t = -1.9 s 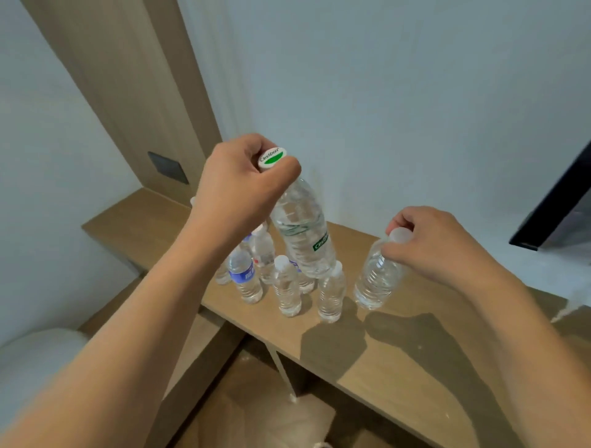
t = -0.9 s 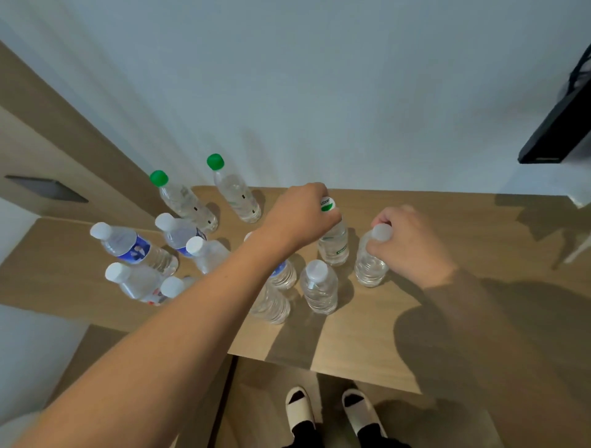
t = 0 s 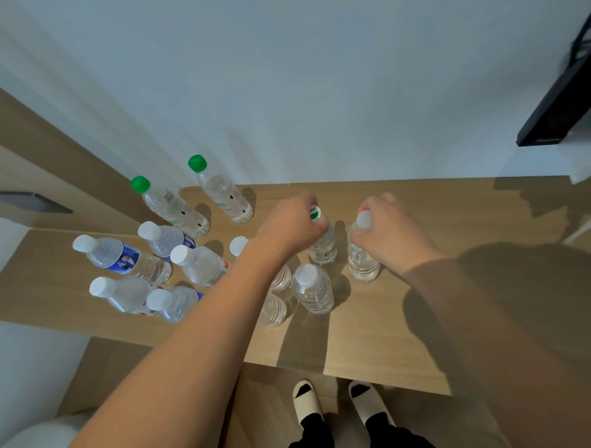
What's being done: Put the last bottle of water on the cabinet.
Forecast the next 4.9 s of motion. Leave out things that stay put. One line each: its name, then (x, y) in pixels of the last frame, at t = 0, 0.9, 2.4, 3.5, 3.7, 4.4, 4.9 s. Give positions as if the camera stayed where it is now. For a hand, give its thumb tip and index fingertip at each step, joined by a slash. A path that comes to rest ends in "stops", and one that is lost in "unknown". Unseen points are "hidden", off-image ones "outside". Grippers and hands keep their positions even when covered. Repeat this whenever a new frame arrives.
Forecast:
clear unlabeled water bottle: (363, 250) (321, 244) stops
green-capped water bottle: (172, 208) (172, 208) (184, 175) (184, 161) stops
green-capped water bottle: (222, 190) (222, 190) (195, 168) (184, 173) stops
blue-label water bottle: (124, 259) (124, 259) (124, 259) (124, 259) (122, 261) (125, 259) (135, 239)
blue-label water bottle: (166, 240) (166, 240) (166, 240) (166, 240) (162, 250) (166, 252) (193, 225)
left hand: (320, 216)/(314, 207) (73, 166)/(65, 148) (164, 146)/(153, 147) (73, 178)/(79, 168) (80, 233)/(70, 232) (95, 239)/(74, 250) (112, 206)/(89, 215)
right hand: (354, 227)/(358, 216) (165, 160)/(170, 126) (185, 149)/(192, 142) (142, 185)/(157, 172) (126, 231)/(149, 211) (144, 240)/(152, 225) (183, 202)/(180, 193)

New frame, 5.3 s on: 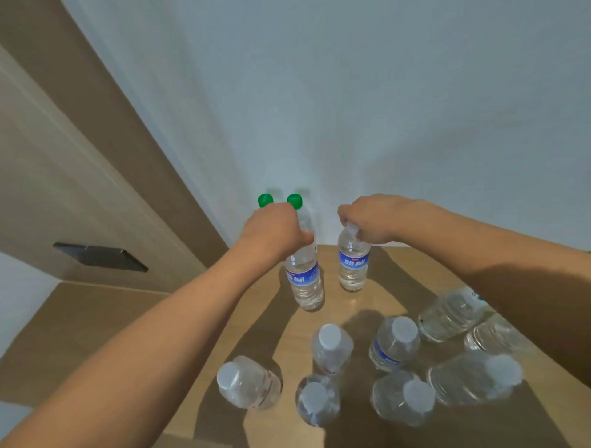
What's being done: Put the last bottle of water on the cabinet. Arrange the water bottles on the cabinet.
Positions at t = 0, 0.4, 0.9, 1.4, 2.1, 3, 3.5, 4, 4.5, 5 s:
blue-label water bottle: (303, 272) (336, 242) (329, 235) (330, 234) (327, 244) stops
blue-label water bottle: (353, 258) (366, 244) (355, 235) (354, 235) (355, 226) stops
blue-label water bottle: (318, 399) (318, 399) (318, 399) (318, 399) (318, 399) (325, 400) (278, 377) (244, 254) (268, 263) (268, 256)
blue-label water bottle: (393, 343) (393, 343) (393, 343) (393, 343) (393, 343) (389, 346) (382, 297) (317, 245) (303, 257) (295, 251)
left hand: (303, 233)/(286, 236) (339, 204)/(325, 206) (330, 198)/(322, 204) (333, 194)/(320, 209) (306, 305)/(305, 305) (328, 394)/(312, 377) (278, 335)/(225, 353) (235, 189)/(192, 201) (262, 219)/(245, 232) (259, 223)/(254, 242)
right hand: (355, 231)/(346, 221) (373, 219)/(366, 210) (361, 213)/(357, 203) (361, 211)/(353, 199) (379, 308)/(377, 282) (379, 335)/(387, 321) (364, 268)/(375, 250) (301, 213)/(312, 199) (291, 233)/(303, 224) (287, 228)/(297, 222)

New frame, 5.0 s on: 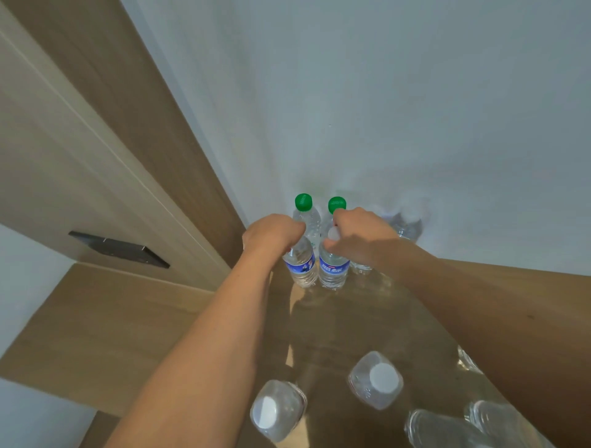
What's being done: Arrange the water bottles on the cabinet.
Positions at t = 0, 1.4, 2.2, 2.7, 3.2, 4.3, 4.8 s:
blue-label water bottle: (300, 262) (299, 260) (296, 249) stops
blue-label water bottle: (333, 261) (328, 261) (324, 244) stops
red-label water bottle: (277, 409) (277, 409) (288, 411) (293, 405) (353, 314) (364, 271) (365, 270)
red-label water bottle: (375, 380) (375, 380) (371, 386) (385, 363) (406, 303) (395, 272) (396, 271)
left hand: (295, 226)/(287, 247) (299, 219)/(288, 240) (286, 398)/(262, 384) (297, 376)/(267, 389) (358, 282)/(337, 288) (372, 243)/(361, 245) (377, 242)/(360, 245)
right hand: (327, 236)/(338, 229) (329, 244)/(333, 234) (368, 386)/(378, 359) (387, 350)/(387, 323) (421, 280)/(416, 263) (407, 244)/(403, 227) (407, 248)/(402, 223)

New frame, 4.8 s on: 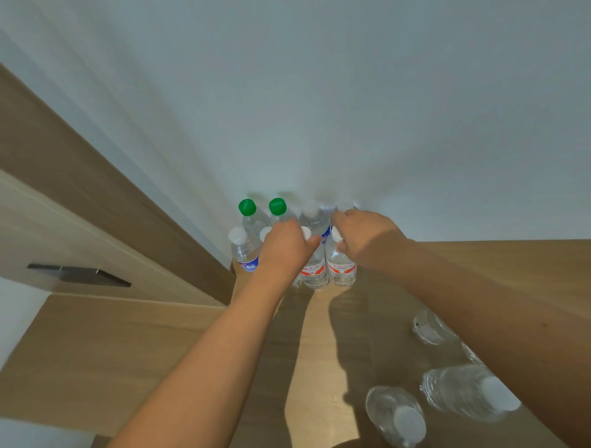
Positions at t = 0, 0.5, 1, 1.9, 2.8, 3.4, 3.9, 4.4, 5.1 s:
water bottle with white and green logo cap: (432, 327) (432, 327) (432, 327) (432, 327) (432, 327) (432, 327) (460, 327) (403, 336) (318, 293)
clear unlabeled water bottle: (471, 353) (471, 353) (471, 353) (471, 353) (471, 353) (471, 353) (582, 370) (490, 352) (355, 296)
red-label water bottle: (313, 263) (308, 251) stops
red-label water bottle: (341, 260) (341, 248) stops
clear unlabeled water bottle: (396, 416) (396, 416) (396, 412) (249, 307) (257, 287) (239, 280) stops
clear unlabeled water bottle: (468, 392) (468, 392) (443, 378) (295, 305) (291, 283) (265, 270) stops
left hand: (316, 235)/(298, 241) (374, 334)/(364, 344) (423, 422)/(401, 395) (235, 298)/(220, 298) (240, 277)/(236, 260) (458, 321)/(443, 278) (483, 314)/(466, 295) (414, 322)/(398, 307) (312, 275)/(303, 266)
right hand: (339, 237)/(334, 215) (444, 306)/(430, 286) (488, 397)/(476, 368) (277, 299)/(283, 283) (272, 276)/(270, 251) (535, 287)/(538, 269) (532, 322)/(535, 309) (446, 308)/(452, 300) (348, 275)/(348, 262)

